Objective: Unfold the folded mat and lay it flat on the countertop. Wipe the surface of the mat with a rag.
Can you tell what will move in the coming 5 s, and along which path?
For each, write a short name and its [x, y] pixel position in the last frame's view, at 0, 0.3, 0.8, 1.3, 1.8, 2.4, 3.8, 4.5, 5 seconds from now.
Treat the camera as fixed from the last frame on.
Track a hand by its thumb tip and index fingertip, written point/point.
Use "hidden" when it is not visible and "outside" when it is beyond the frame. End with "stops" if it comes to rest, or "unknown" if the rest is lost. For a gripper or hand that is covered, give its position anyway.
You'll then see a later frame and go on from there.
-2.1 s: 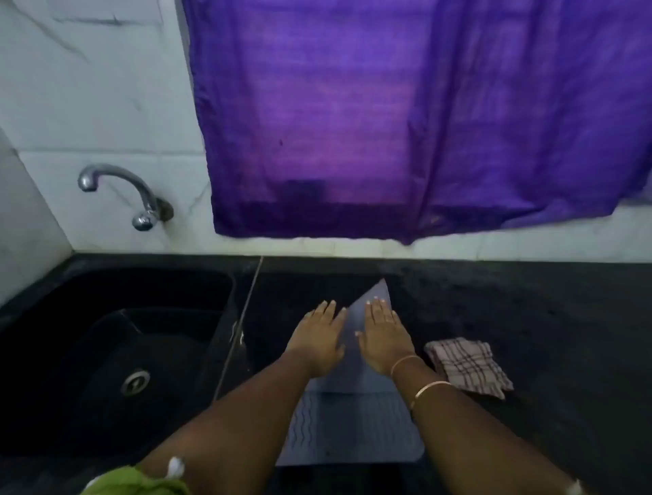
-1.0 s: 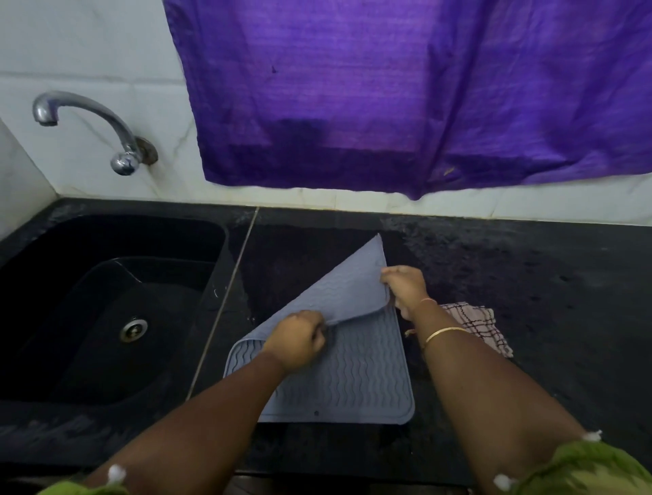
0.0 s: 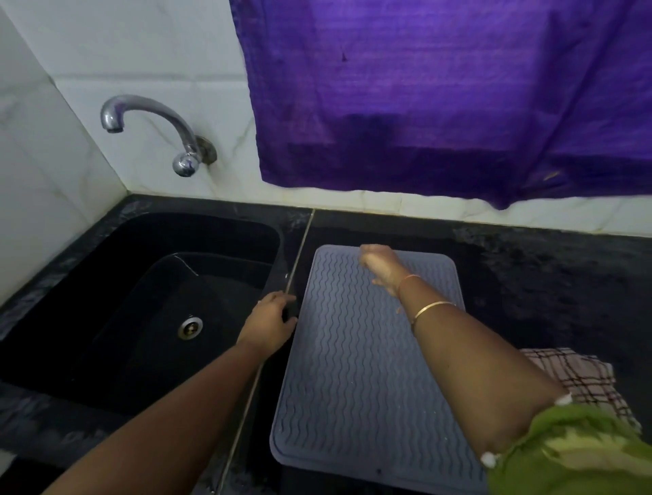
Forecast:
checkered rag: [576, 383] [576, 383] [592, 391] [508, 356] [436, 317] [401, 254] [348, 256] [340, 278] [382, 229]
left hand: [294, 316]/[291, 292] [292, 319]/[295, 304] [346, 336]/[356, 331] [346, 338]/[357, 335] [311, 331]/[313, 320] [312, 342]/[313, 282] [308, 342]/[311, 277] stops
right hand: [361, 259]/[353, 253] [402, 285]/[392, 283] [516, 355]/[524, 340] [531, 328]/[519, 320] [447, 291]/[429, 293] [400, 225]/[396, 234] [353, 237]/[342, 234] [344, 284]/[364, 252] [359, 208]/[353, 207]

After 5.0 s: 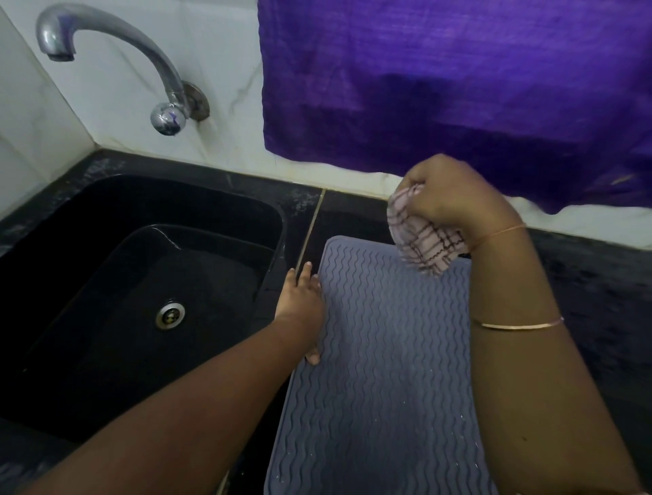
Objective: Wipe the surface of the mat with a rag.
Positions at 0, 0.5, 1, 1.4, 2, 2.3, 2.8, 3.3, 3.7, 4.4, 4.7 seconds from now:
checkered rag: [423, 233] [352, 275] [369, 260] [346, 244] [389, 248] [379, 253] [352, 248] [351, 269] [349, 275] [344, 275] [339, 296]
left hand: [313, 354]/[318, 275] [312, 349]/[319, 275] [315, 343]/[321, 274] [314, 341]/[325, 279] [310, 343]/[321, 285] [319, 313]/[327, 280] [312, 335]/[325, 282] [316, 351]/[324, 278] [320, 350]/[319, 269] [325, 346]/[317, 284] [328, 361]/[319, 315]
right hand: [399, 204]/[390, 201] [354, 244]/[366, 241] [347, 262]/[344, 228] [356, 245]/[340, 228] [370, 248]/[368, 230] [362, 252]/[352, 236] [341, 247]/[329, 235] [340, 278]/[321, 256] [337, 280]/[324, 263] [343, 272]/[331, 258] [334, 299]/[321, 274]

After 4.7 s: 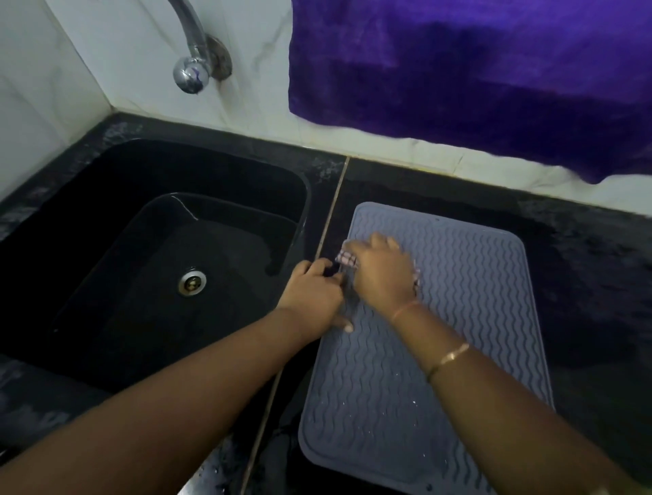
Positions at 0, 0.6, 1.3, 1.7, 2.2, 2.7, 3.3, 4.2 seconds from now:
checkered rag: [367, 263] [370, 303] [364, 308] [365, 335] [363, 339] [362, 348] [347, 396] [355, 413]
left hand: [358, 326]/[347, 281] [330, 346]/[307, 264] [330, 343]/[295, 273] [322, 378]/[269, 295] [323, 375]/[288, 300] [317, 419]/[284, 319] [314, 419]/[295, 331] [312, 419]/[319, 345]
right hand: [362, 266]/[348, 241] [355, 324]/[340, 294] [363, 311]/[342, 287] [348, 345]/[331, 313] [348, 348]/[330, 320] [346, 355]/[327, 325] [336, 413]/[312, 391] [351, 437]/[326, 403]

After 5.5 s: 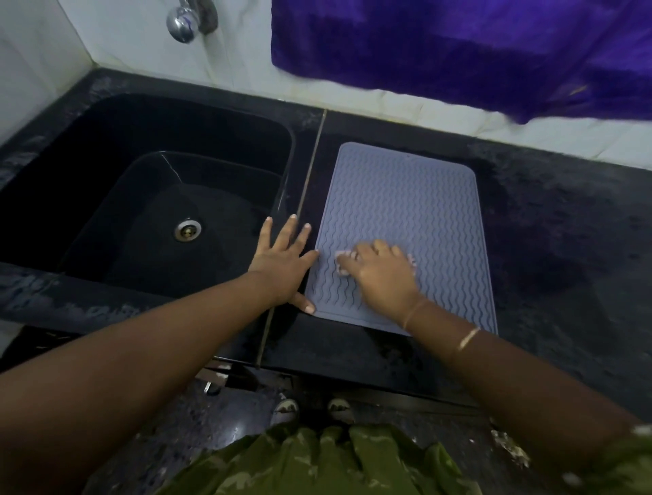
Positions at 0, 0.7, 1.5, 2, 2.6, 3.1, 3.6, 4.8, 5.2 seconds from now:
checkered rag: [372, 263] [383, 232] [367, 200] [374, 152] [368, 170] [373, 176] [372, 163] [370, 214] [362, 302]
left hand: [314, 308]/[317, 243] [319, 309]/[322, 245] [327, 273]/[339, 222] [325, 265]/[339, 224] [328, 271]/[340, 219] [328, 271]/[341, 220] [328, 270]/[341, 220] [331, 281]/[339, 219] [325, 292]/[338, 216]
right hand: [360, 271]/[347, 253] [369, 238]/[356, 218] [357, 206]/[343, 187] [368, 153]/[353, 138] [364, 177]/[350, 161] [362, 181]/[345, 164] [368, 167]/[353, 150] [361, 221]/[343, 202] [354, 318]/[333, 299]

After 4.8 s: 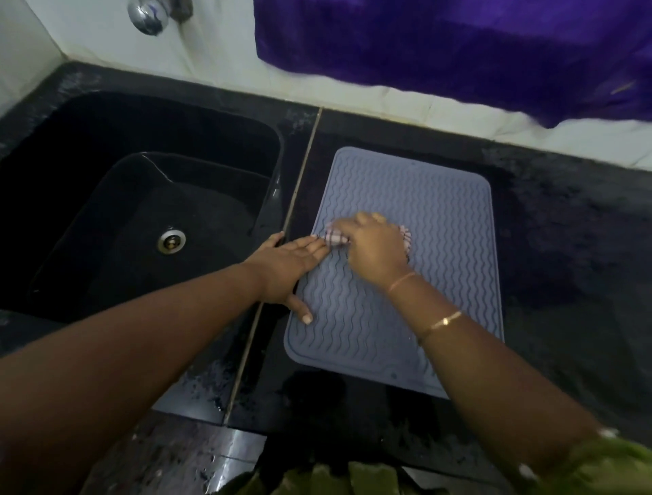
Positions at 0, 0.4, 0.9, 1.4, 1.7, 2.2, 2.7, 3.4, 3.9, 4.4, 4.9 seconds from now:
checkered rag: [365, 238] [349, 349] [355, 254] [359, 271] [360, 225] [391, 271] [399, 176] [391, 232] [405, 172] [393, 240] [394, 227]
left hand: [316, 320]/[329, 242] [309, 332]/[327, 240] [311, 333]/[330, 239] [307, 337]/[330, 238] [307, 337]/[330, 239] [341, 304]/[339, 233] [366, 234]/[361, 206] stops
right hand: [354, 245]/[334, 224] [338, 369]/[315, 344] [350, 258]/[339, 238] [356, 278]/[346, 255] [361, 228]/[348, 206] [382, 263]/[381, 241] [397, 181]/[391, 159] [396, 254]/[380, 225] [409, 175]/[398, 160] [404, 250]/[396, 233] [390, 233]/[394, 222]

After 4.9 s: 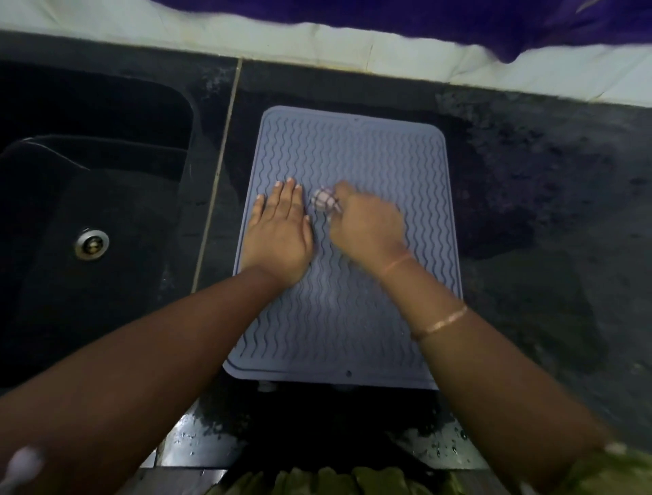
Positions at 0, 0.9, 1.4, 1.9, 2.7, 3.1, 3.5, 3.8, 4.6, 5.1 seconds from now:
checkered rag: [338, 203] [342, 272] [343, 226] [341, 222] [360, 164] [360, 152] [367, 147] [363, 134] [365, 191] [369, 294]
left hand: [303, 214]/[293, 180] [306, 215]/[295, 180] [305, 216]/[294, 181] [306, 214]/[293, 180] [329, 205]/[315, 164] [327, 202]/[311, 165] [329, 204]/[312, 166] [326, 200]/[310, 164] stops
right hand: [334, 211]/[338, 197] [336, 279]/[348, 269] [338, 234]/[352, 221] [337, 229]/[351, 213] [368, 173]/[359, 150] [364, 159]/[356, 147] [368, 149]/[373, 139] [359, 138]/[367, 131] [362, 180]/[375, 178] [365, 283]/[374, 279]

